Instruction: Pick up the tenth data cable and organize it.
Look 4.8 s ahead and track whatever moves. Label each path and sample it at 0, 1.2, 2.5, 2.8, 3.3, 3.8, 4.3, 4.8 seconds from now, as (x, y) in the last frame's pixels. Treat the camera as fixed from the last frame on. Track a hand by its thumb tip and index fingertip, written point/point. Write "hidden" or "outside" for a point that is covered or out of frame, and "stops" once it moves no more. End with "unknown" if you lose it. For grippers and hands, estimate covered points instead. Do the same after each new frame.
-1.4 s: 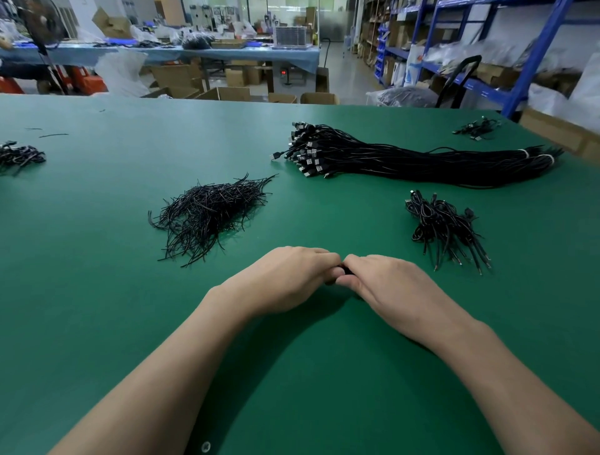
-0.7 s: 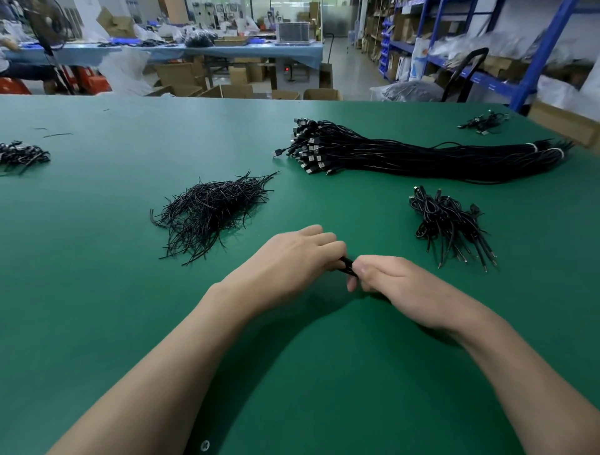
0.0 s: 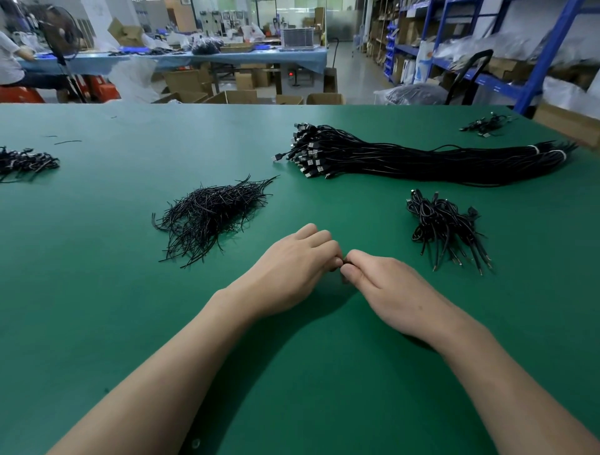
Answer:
black USB data cable: (343, 263) (365, 231) (360, 235) (365, 232) (353, 233) (354, 233) (346, 235) (344, 235)
black twist tie: hidden hidden (352, 235) (357, 240) (349, 234) (349, 237) (360, 246) (357, 241)
left hand: (335, 255)/(330, 263) (251, 199)/(252, 190) (350, 236)/(343, 238) (349, 243)/(354, 237) (344, 237)/(348, 233) (346, 241)/(343, 229) (346, 248)/(338, 232) (343, 246)/(340, 223)
right hand: (342, 266)/(355, 282) (370, 233)/(367, 256) (363, 233)/(345, 249) (366, 231)/(348, 246) (355, 234)/(343, 256) (356, 231)/(343, 251) (349, 246)/(333, 255) (346, 241)/(328, 253)

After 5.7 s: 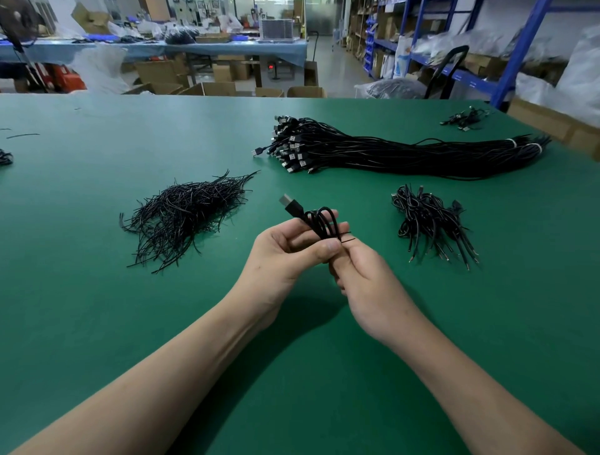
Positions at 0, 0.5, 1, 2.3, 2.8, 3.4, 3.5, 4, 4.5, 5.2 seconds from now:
black USB data cable: (329, 234) (322, 229) (323, 233) (324, 245) (318, 241) (321, 250) (323, 252) (326, 263) (328, 257) (324, 251)
black twist tie: (345, 241) (339, 234) (336, 229) (337, 241) (333, 235) (331, 248) (333, 247) (334, 255) (339, 250) (336, 247)
left hand: (336, 244)/(338, 217) (330, 235)/(334, 214) (325, 231)/(329, 215) (333, 244)/(331, 230) (324, 238)/(324, 229) (330, 248)/(332, 242) (332, 250)/(337, 244) (334, 269)/(341, 255) (337, 259)/(338, 243) (336, 250)/(336, 231)
right hand: (328, 242)/(313, 252) (324, 247)/(309, 254) (330, 237)/(306, 251) (345, 237)/(344, 243) (342, 239)/(346, 236) (335, 251)/(337, 253) (338, 248)/(340, 252) (337, 255)/(336, 256) (340, 247)/(342, 257) (337, 244)/(329, 258)

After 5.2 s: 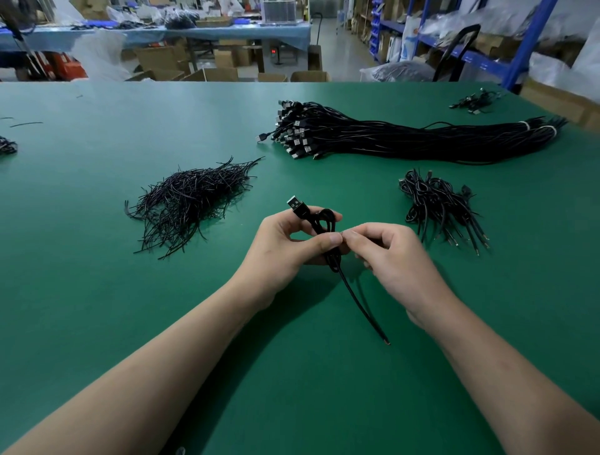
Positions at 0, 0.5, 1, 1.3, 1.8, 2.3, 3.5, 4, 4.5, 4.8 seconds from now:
black USB data cable: (330, 238) (332, 245) (345, 250) (339, 229) (342, 227) (335, 232) (338, 236) (348, 229) (335, 236) (333, 241)
black twist tie: (342, 235) (343, 243) (348, 232) (352, 225) (350, 231) (343, 231) (345, 234) (346, 236) (342, 234) (338, 240)
left hand: (343, 237)/(342, 218) (340, 247)/(338, 225) (325, 234)/(358, 235) (310, 196)/(329, 218) (343, 238)/(341, 223) (337, 210)/(334, 241) (338, 231)/(334, 211) (338, 237)/(344, 215) (335, 228)/(333, 233) (334, 242)/(336, 240)
right hand: (344, 231)/(336, 246) (345, 244)/(347, 251) (352, 245)/(359, 252) (354, 221)/(355, 237) (348, 227)/(352, 246) (346, 231)/(353, 243) (349, 231)/(358, 245) (347, 241)/(349, 248) (347, 231)/(351, 241) (343, 236)/(345, 245)

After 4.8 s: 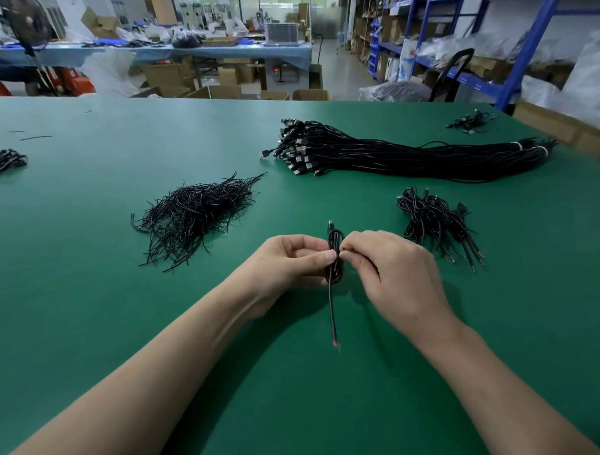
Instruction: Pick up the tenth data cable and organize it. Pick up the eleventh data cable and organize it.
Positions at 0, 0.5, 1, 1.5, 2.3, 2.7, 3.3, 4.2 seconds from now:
black USB data cable: (335, 255) (348, 244) (333, 246) (336, 257) (336, 238) (458, 199) (457, 231) (457, 231)
black twist tie: (339, 253) (351, 252) (340, 246) (341, 262) (346, 238) hidden hidden hidden
left hand: (335, 255)/(337, 253) (342, 255)/(342, 205) (334, 246)/(323, 218) (337, 262)/(338, 223) (334, 238)/(329, 220) (327, 238)/(333, 235) (339, 199)/(328, 188) (334, 174)/(339, 173)
right hand: (344, 250)/(346, 258) (351, 258)/(354, 260) (345, 254)/(344, 247) (345, 262)/(347, 267) (330, 256)/(331, 270) (446, 197)/(452, 216) (350, 234)/(359, 234) (358, 234)/(345, 208)

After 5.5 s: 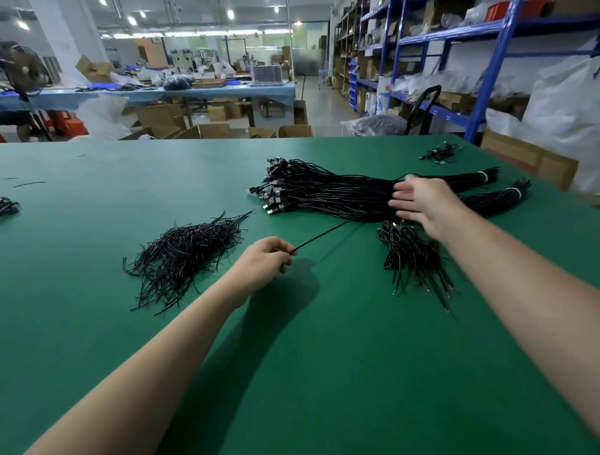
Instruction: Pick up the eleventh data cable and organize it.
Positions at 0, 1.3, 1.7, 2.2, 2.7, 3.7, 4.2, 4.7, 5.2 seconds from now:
black USB data cable: (328, 231) (249, 185) (273, 147) (286, 216) (284, 261) (285, 263) (332, 227) (366, 237) (368, 236)
left hand: (282, 256)/(294, 256) (234, 184)/(246, 196) (242, 153)/(260, 159) (285, 217)/(300, 230) (294, 252)/(306, 253) (282, 199)/(299, 206) (319, 252)/(318, 246) (346, 251)/(350, 254) (342, 251)/(338, 260)
right hand: (406, 180)/(391, 191) (397, 188)/(408, 190) (306, 181)/(280, 219) (266, 243)/(250, 255) (271, 305)/(250, 317) (294, 339)/(276, 364) (348, 234)/(328, 247) (362, 186)/(341, 201) (365, 209)/(345, 224)

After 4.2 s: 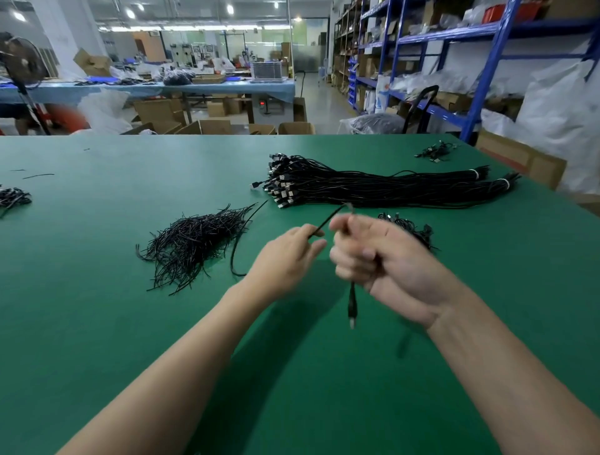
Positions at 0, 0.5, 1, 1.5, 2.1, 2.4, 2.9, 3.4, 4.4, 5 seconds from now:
black USB data cable: (332, 216) (362, 225) (364, 224) (347, 250) (374, 216) (361, 246) (377, 245) (343, 247) (333, 281) (336, 287)
left hand: (320, 239)/(319, 235) (345, 236)/(347, 240) (341, 236)/(338, 244) (332, 226)/(334, 223) (358, 240)/(359, 246) (346, 223)/(337, 223) (346, 243)/(350, 266) (346, 253)/(334, 256) (327, 275)/(327, 276) (327, 275)/(327, 278)
right hand: (346, 220)/(329, 230) (359, 179)/(340, 192) (361, 200)/(344, 213) (343, 239)/(336, 263) (369, 199)/(355, 213) (353, 226)/(342, 256) (376, 191)/(365, 201) (339, 235)/(339, 262) (333, 275)/(337, 299) (340, 275)/(334, 294)

